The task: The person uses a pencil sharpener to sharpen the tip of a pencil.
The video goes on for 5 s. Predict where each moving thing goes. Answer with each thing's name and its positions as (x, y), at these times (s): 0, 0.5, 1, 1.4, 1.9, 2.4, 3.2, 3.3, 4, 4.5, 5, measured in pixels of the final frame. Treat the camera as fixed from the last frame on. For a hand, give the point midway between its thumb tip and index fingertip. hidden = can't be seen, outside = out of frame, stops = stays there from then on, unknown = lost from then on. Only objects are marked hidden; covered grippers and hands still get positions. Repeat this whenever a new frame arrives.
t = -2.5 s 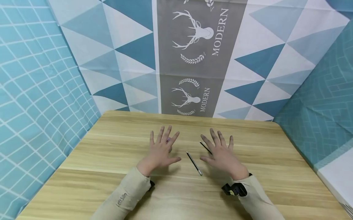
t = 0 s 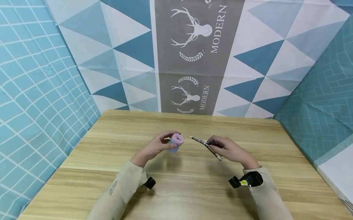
pink and lavender pencil sharpener: (176, 142) (179, 149) (182, 152) (182, 151) (181, 154) stops
dark striped pencil: (204, 144) (198, 150) (198, 152) (197, 150) (196, 153) stops
left hand: (175, 140) (181, 146) (185, 150) (184, 149) (182, 150) stops
right hand: (205, 148) (200, 153) (194, 156) (193, 152) (189, 156) (188, 158) (198, 156) (196, 156) (188, 157) (190, 157) (191, 155)

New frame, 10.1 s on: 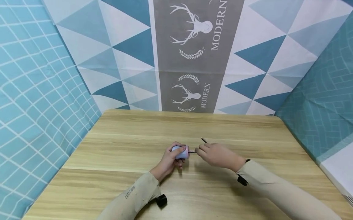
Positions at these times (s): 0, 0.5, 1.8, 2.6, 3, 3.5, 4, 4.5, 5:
right hand: (196, 152) (189, 154) (195, 149) (192, 156) (191, 153) (193, 153) (192, 149) (191, 156) (189, 155)

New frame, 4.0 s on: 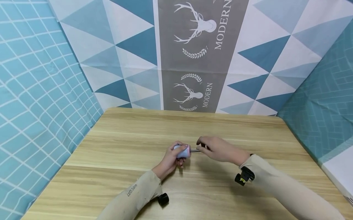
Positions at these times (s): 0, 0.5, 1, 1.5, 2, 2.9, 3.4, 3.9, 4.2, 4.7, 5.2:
right hand: (194, 149) (193, 155) (191, 155) (192, 156) (195, 151) (191, 154) (192, 154) (196, 150) (194, 153) (190, 154) (190, 154)

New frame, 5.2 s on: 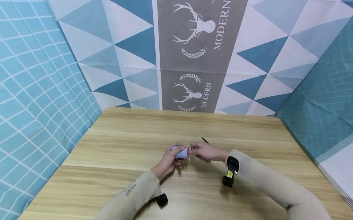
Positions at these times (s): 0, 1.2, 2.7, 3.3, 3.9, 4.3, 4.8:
right hand: (188, 154) (195, 151) (192, 151) (190, 148) (189, 150) (186, 153) (188, 153)

